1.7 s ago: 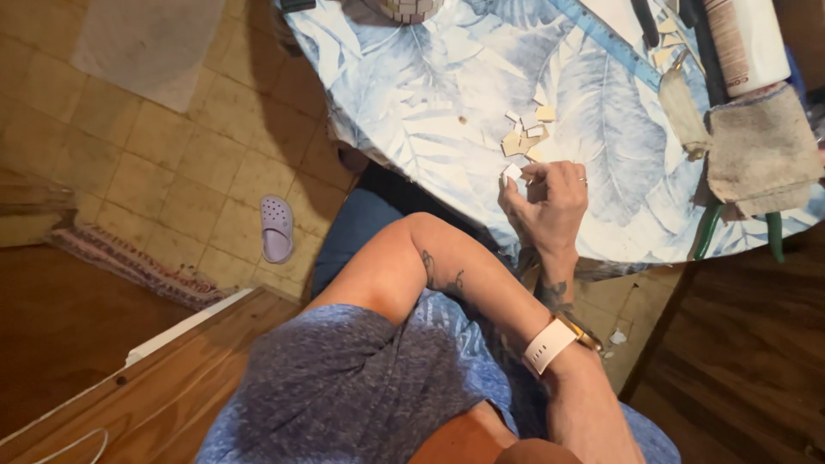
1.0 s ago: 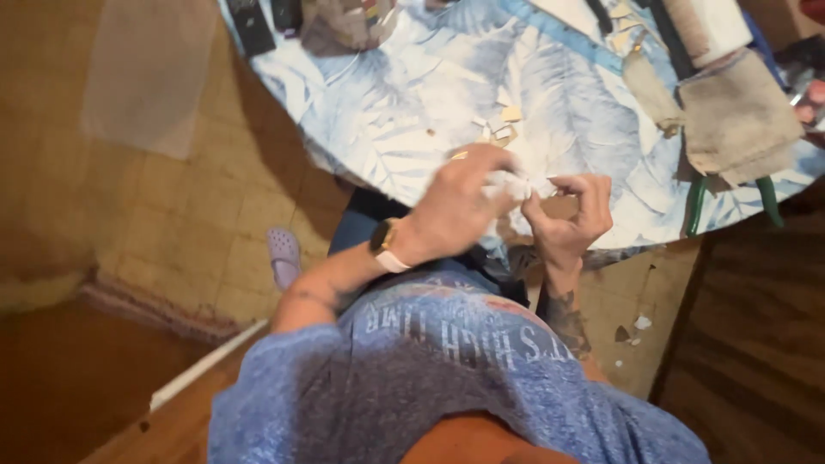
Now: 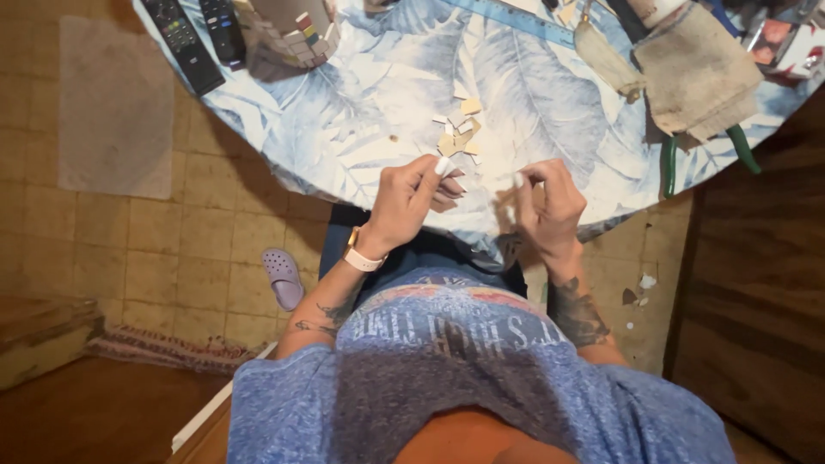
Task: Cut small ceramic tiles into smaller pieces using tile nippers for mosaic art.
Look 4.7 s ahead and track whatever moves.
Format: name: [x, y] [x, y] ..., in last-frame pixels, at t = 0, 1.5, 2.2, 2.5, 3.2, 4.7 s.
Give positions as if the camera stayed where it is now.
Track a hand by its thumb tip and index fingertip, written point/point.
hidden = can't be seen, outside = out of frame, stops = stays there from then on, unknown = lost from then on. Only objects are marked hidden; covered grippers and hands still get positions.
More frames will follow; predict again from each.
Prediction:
green-handled tile nippers: [703, 147] [703, 147] [697, 138] [700, 170] [631, 147] [632, 248]
beige cloth rag: [697, 75] hidden [567, 6] [567, 6] [567, 6] hidden
small white ceramic tile: [445, 164] [454, 168] [428, 163] [434, 139] [456, 135] [594, 223]
left hand: [441, 166]/[458, 180] [453, 174]/[465, 177] [423, 170]/[432, 180] [424, 145]/[424, 162] [452, 140]/[456, 151] [588, 224]/[572, 229]

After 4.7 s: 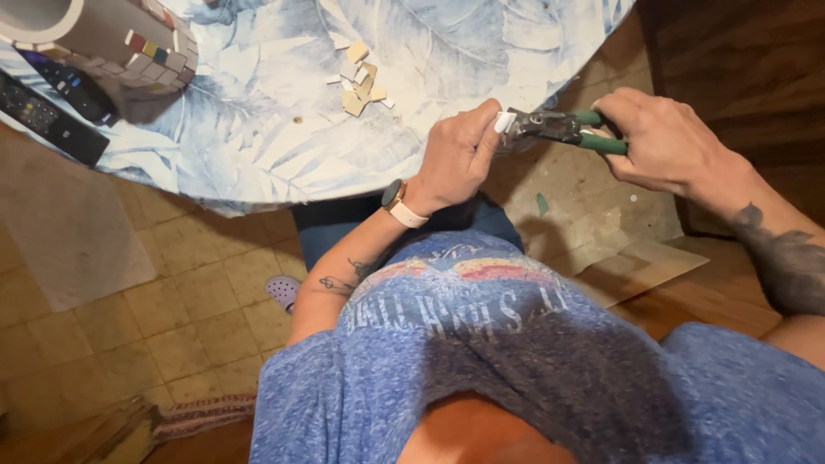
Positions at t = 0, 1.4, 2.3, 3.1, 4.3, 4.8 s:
green-handled tile nippers: [562, 128] [590, 134] [591, 133] [594, 134] stops
small white ceramic tile: [507, 121] [535, 129] [535, 128] [536, 122] [540, 123] [543, 127]
left hand: [499, 124]/[491, 137] [528, 129]/[523, 144] [532, 128]/[527, 145] [532, 124]/[530, 141] [535, 123]/[522, 138] [539, 126]/[531, 140]
right hand: [617, 145]/[609, 127] [637, 159]/[619, 123] [631, 147]/[623, 137] [637, 157]/[624, 127] [630, 156]/[618, 131] [633, 147]/[629, 142]

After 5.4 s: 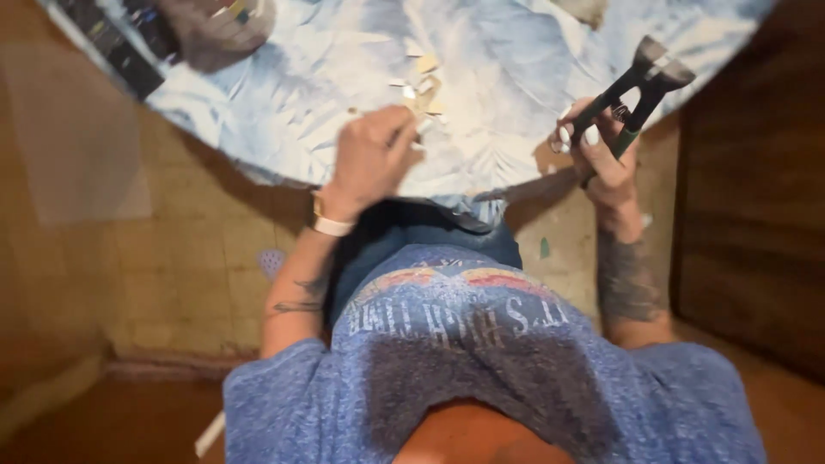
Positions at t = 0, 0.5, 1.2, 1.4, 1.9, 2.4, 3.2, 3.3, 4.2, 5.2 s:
green-handled tile nippers: [634, 93] [564, 62] [539, 65] [536, 70] [536, 62] [536, 66] [440, 92] [436, 98] [551, 107] [594, 145]
small white ceramic tile: [418, 125] [359, 108] stops
small white ceramic tile: hidden hidden hidden [384, 90] [343, 50] [345, 53] [388, 74] [383, 79] [445, 107] [556, 134]
left hand: [420, 125]/[415, 136] [369, 124]/[335, 110] [410, 111]/[389, 97] [390, 89]/[368, 75] [329, 52]/[345, 29] [320, 53]/[353, 38] [377, 77]/[384, 114] [375, 81]/[384, 114] [444, 107]/[446, 132] [554, 134]/[532, 149]
right hand: [584, 129]/[567, 110] [524, 98]/[510, 88] [512, 102]/[500, 93] [508, 105]/[498, 96] [508, 103]/[496, 92] [508, 106]/[498, 94] [402, 109]/[421, 72] [403, 106]/[418, 74] [554, 131]/[546, 109] [644, 173]/[633, 140]

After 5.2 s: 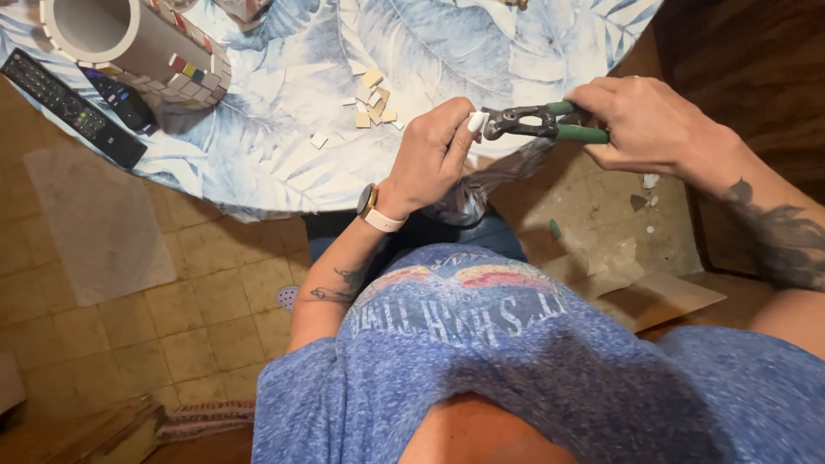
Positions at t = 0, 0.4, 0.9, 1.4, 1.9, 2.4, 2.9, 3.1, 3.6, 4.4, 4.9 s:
green-handled tile nippers: [539, 122] [549, 125] [564, 132] [565, 128] [564, 128] [565, 128] [571, 128] stops
small white ceramic tile: [480, 121] [488, 122] [503, 129] [501, 126] [501, 120] [504, 119] [512, 119] [511, 118] [509, 119] stops
left hand: [474, 121]/[465, 140] [482, 122]/[475, 139] [498, 127]/[487, 142] [495, 125]/[488, 143] [496, 121]/[487, 135] [498, 120]/[493, 133] [505, 122]/[498, 134] [504, 124]/[500, 134] [505, 120]/[501, 131] [501, 121]/[496, 144] [498, 119]/[494, 136]
right hand: [591, 137]/[574, 109] [594, 135]/[596, 120] [615, 143]/[611, 125] [617, 144]/[593, 111] [609, 143]/[594, 115] [617, 144]/[603, 120] [619, 142]/[614, 125] [621, 143]/[620, 126] [623, 141]/[602, 109] [625, 139]/[608, 116] [623, 142]/[592, 106]

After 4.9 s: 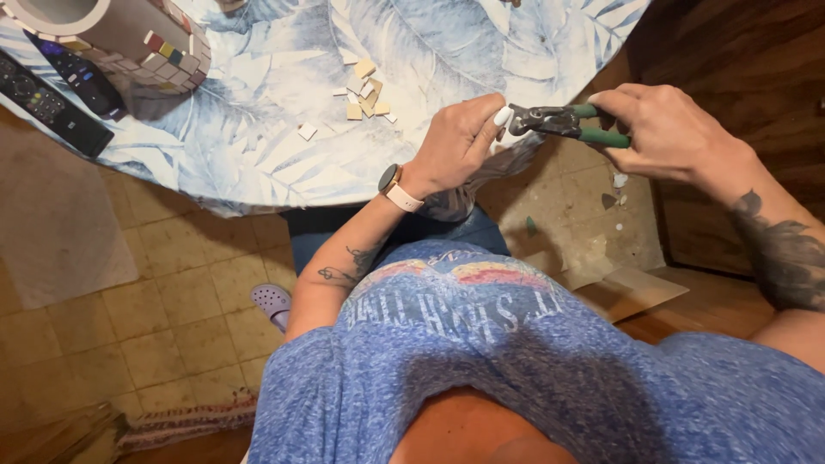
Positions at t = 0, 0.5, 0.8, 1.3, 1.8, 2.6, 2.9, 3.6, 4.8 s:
green-handled tile nippers: [565, 122] [567, 123] [569, 124] [570, 126] [554, 77] [491, 47] [494, 57] [485, 65] [480, 65]
small white ceramic tile: [505, 116] [511, 115] [513, 117] [512, 119] [386, 140] [293, 143] stops
left hand: [501, 116]/[493, 133] [505, 118]/[497, 131] [508, 120]/[498, 134] [510, 119]/[500, 136] [373, 145]/[376, 153] [262, 145]/[258, 141] [350, 135]/[322, 109] [296, 111]/[303, 88] [272, 144]/[272, 139]
right hand: [614, 142]/[585, 106] [617, 141]/[593, 113] [614, 142]/[596, 113] [619, 141]/[598, 109] [527, 112]/[520, 101] [463, 94]/[460, 82] [465, 96]/[460, 88] [464, 102]/[456, 92] [460, 108]/[453, 98]

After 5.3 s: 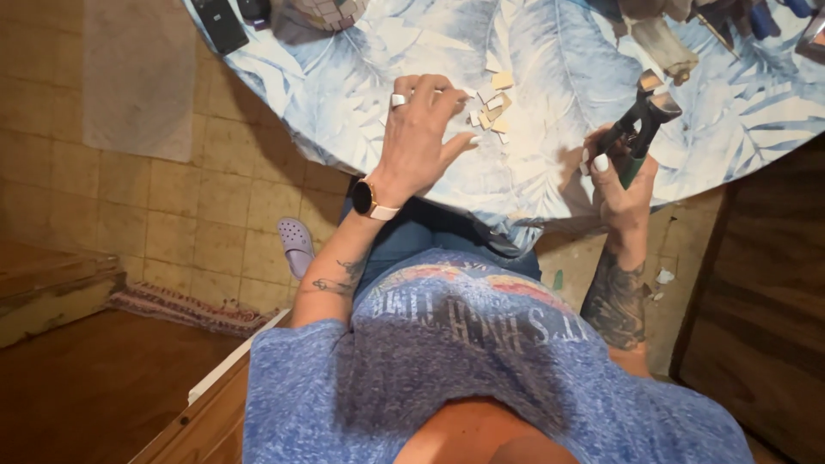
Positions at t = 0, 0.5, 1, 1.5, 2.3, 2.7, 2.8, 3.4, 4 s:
green-handled tile nippers: [639, 124] [642, 124] [641, 122] [643, 137] [653, 141] [651, 133] [645, 129] [622, 127] [625, 130]
narrow white ceramic tile piece: [469, 93] [468, 96] [458, 105] [509, 145] hidden hidden hidden hidden hidden
left hand: [474, 134]/[461, 99] [441, 94]/[458, 87] [452, 112]/[465, 102] [508, 148]/[509, 135] [450, 139]/[452, 114] [476, 135]/[476, 119] [479, 138]/[481, 123] [491, 155]/[466, 141] [474, 147]/[463, 121]
right hand: [597, 156]/[590, 138] [598, 154]/[590, 138] [597, 154]/[590, 137] [558, 165]/[584, 143] [573, 166]/[592, 151] [572, 163]/[587, 150] [567, 162]/[581, 146] [548, 165]/[561, 145] [553, 165]/[564, 149]

